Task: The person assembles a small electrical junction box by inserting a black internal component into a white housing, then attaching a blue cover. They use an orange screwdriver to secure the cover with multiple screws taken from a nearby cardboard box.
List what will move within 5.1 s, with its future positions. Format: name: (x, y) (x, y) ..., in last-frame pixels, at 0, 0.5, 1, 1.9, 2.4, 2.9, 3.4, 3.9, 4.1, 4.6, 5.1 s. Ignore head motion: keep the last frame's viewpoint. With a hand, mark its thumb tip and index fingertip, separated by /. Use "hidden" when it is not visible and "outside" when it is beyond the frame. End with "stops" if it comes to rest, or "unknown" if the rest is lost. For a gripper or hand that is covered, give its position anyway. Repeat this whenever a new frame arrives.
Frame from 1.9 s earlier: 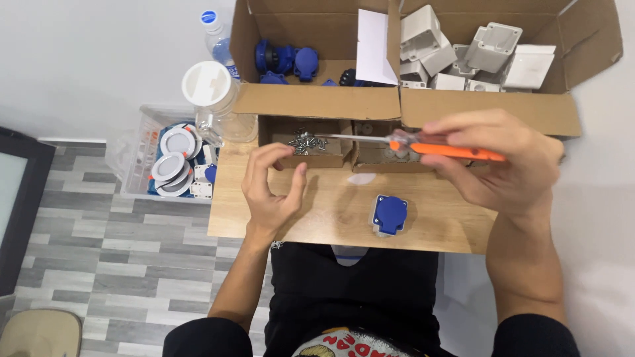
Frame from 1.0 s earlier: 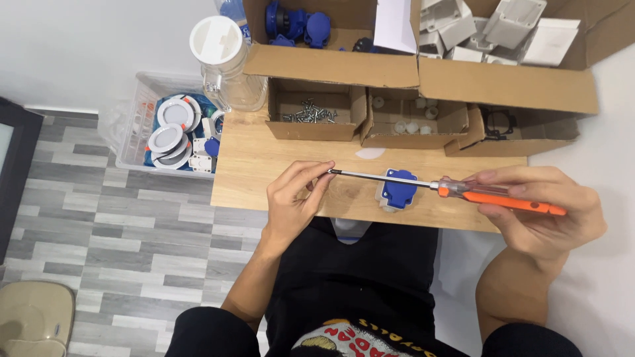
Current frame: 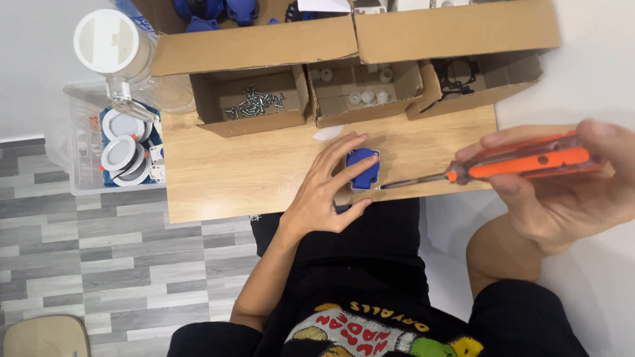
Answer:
orange-handled screwdriver: (471, 170) (452, 151) (441, 157) (443, 166) (445, 164) (440, 185) (425, 164) (433, 165) (434, 158) (431, 166) (427, 166)
small metal screw: (378, 187) (379, 176) (383, 178) (387, 178) (387, 181) stops
right hand: (500, 173)/(590, 134) (466, 155)/(536, 109) (431, 160)/(501, 106) (432, 182)/(492, 133) (403, 175)/(474, 123) (466, 203)/(473, 169) (408, 176)/(446, 129) (427, 183)/(457, 136) (404, 175)/(452, 109) (455, 181)/(438, 143) (414, 186)/(435, 138)

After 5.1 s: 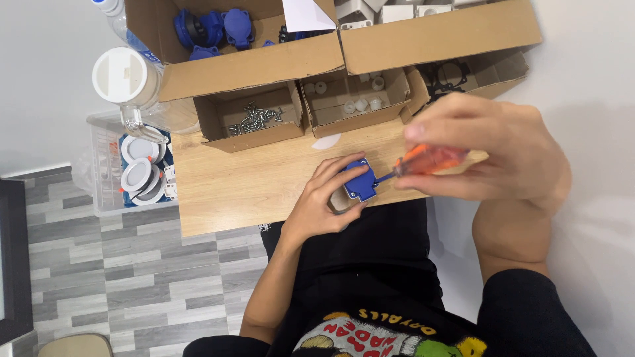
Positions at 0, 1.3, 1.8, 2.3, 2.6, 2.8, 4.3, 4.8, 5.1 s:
orange-handled screwdriver: (410, 165) (410, 160) (416, 166) (414, 169) (415, 164) (421, 171) (468, 180) (462, 151) (417, 151)
left hand: (366, 201)/(367, 168) (366, 202)/(369, 169) (366, 200)/(368, 168) (366, 199)/(369, 168) (367, 200)/(369, 167) (368, 199)/(370, 168) (374, 207)/(365, 175) (376, 201)/(353, 164) (368, 202)/(335, 150)
right hand: (401, 186)/(412, 137) (379, 174)/(409, 125) (428, 172)/(409, 143) (403, 192)/(410, 149) (370, 182)/(398, 131) (375, 180)/(401, 136) (459, 152)/(521, 118) (482, 134)/(523, 111) (432, 147)/(458, 120)

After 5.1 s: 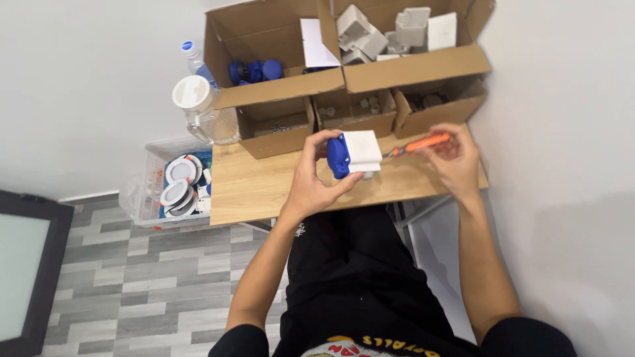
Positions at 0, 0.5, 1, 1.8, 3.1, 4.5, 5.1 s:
orange-handled screwdriver: (405, 150) (361, 167) (352, 154) stops
white junction box with blue cover: (354, 154) (331, 57) (291, 30) (307, 22) (321, 17) (334, 29) (329, 25)
left hand: (361, 176)/(335, 133) (349, 107)/(308, 4) (327, 83)/outside (306, 56)/(284, 8) (307, 43)/outside (328, 83)/outside (309, 52)/(310, 22)
right hand: (418, 148)/(436, 127) (376, 173)/(378, 158) (391, 147)/(379, 116) outside (339, 74)/outside (337, 76)/(347, 13) (350, 66)/outside

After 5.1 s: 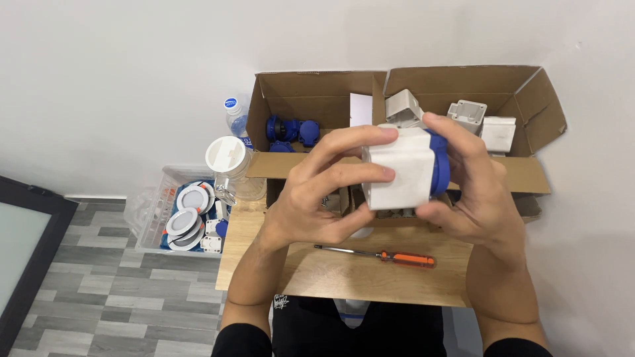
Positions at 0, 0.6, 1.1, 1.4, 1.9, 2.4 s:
white junction box with blue cover: (405, 169) (393, 172) (406, 171) (401, 175) (389, 179) (342, 165)
left hand: (376, 191)/(388, 173) (387, 209)/(387, 143) (393, 193)/(400, 162) (392, 191)/(401, 150) (386, 183)/(374, 158) (369, 204)/(338, 132)
right hand: (419, 213)/(432, 122) (402, 204)/(431, 144) (400, 208)/(437, 131) (394, 195)/(438, 147) (397, 213)/(436, 169) (502, 323)/(483, 308)

